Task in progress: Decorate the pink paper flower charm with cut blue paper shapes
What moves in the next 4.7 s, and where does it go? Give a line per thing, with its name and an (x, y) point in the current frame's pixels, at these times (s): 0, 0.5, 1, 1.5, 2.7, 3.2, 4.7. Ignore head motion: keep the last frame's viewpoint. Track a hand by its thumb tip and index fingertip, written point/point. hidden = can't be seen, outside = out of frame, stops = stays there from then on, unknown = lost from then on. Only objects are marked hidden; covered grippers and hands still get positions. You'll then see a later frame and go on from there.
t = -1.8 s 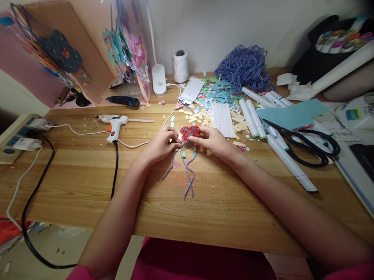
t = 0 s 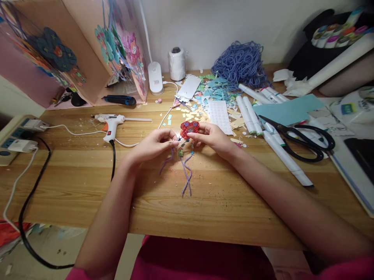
left hand: (181, 144)/(177, 145) (182, 147)/(177, 149) (177, 140)/(176, 144) (192, 153)/(188, 145) (193, 151)/(197, 141) (196, 154)/(193, 155) (170, 201)/(185, 169)

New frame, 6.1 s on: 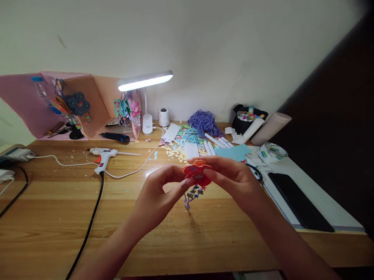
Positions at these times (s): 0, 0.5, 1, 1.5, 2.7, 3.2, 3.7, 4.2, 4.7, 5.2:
pink paper flower charm with yarn tassels: (197, 175) (196, 179) (194, 185) (192, 190) (165, 196) (168, 178) (167, 169) (166, 168) (176, 165) (176, 165)
left hand: (196, 181)/(195, 180) (198, 181)/(205, 175) (196, 188)/(203, 182) (190, 193)/(199, 186) (155, 199)/(165, 194) (171, 176)/(174, 175) (171, 166)/(165, 164) (166, 162)/(165, 159) (203, 162)/(206, 169) (199, 129)/(196, 126)
right hand: (203, 172)/(194, 161) (197, 169)/(188, 161) (203, 144)/(200, 151) (214, 190)/(199, 182) (213, 187)/(204, 182) (201, 179)/(202, 189) (200, 177)/(200, 188) (198, 199)/(191, 198) (209, 182)/(204, 181) (237, 159)/(237, 160)

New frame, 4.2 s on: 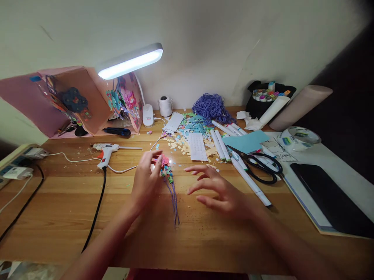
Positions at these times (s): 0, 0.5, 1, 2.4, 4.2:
pink paper flower charm with yarn tassels: (163, 163) (172, 160) stops
black scissors: (254, 160) (254, 160) (254, 160) (270, 142) (274, 148)
left hand: (163, 157)/(164, 153) (205, 155)/(210, 162) (203, 116)/(200, 114) (238, 25)/(250, 12) (219, 96)/(216, 94)
right hand: (198, 197)/(190, 196) (211, 178)/(205, 177) (249, 149)/(249, 149) (256, 145)/(261, 148) (271, 142)/(244, 154)

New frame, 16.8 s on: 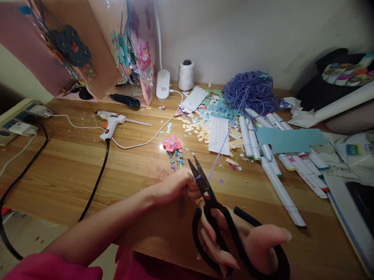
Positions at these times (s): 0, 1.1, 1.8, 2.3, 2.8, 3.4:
black scissors: (217, 214) (233, 215) outside (303, 141) (303, 161) (303, 161)
strand of purple yarn: (200, 178) (207, 178) (199, 168) (194, 163) (197, 159) (198, 162)
left hand: (200, 189)/(184, 185) (203, 187)/(190, 188) (204, 168)/(211, 172) (198, 163)/(199, 171) stops
right hand: (280, 233)/(211, 240) (286, 255)/(225, 244) (290, 81)/(299, 92) (293, 146)/(301, 149) (232, 149)/(229, 152) (223, 148)/(222, 149)

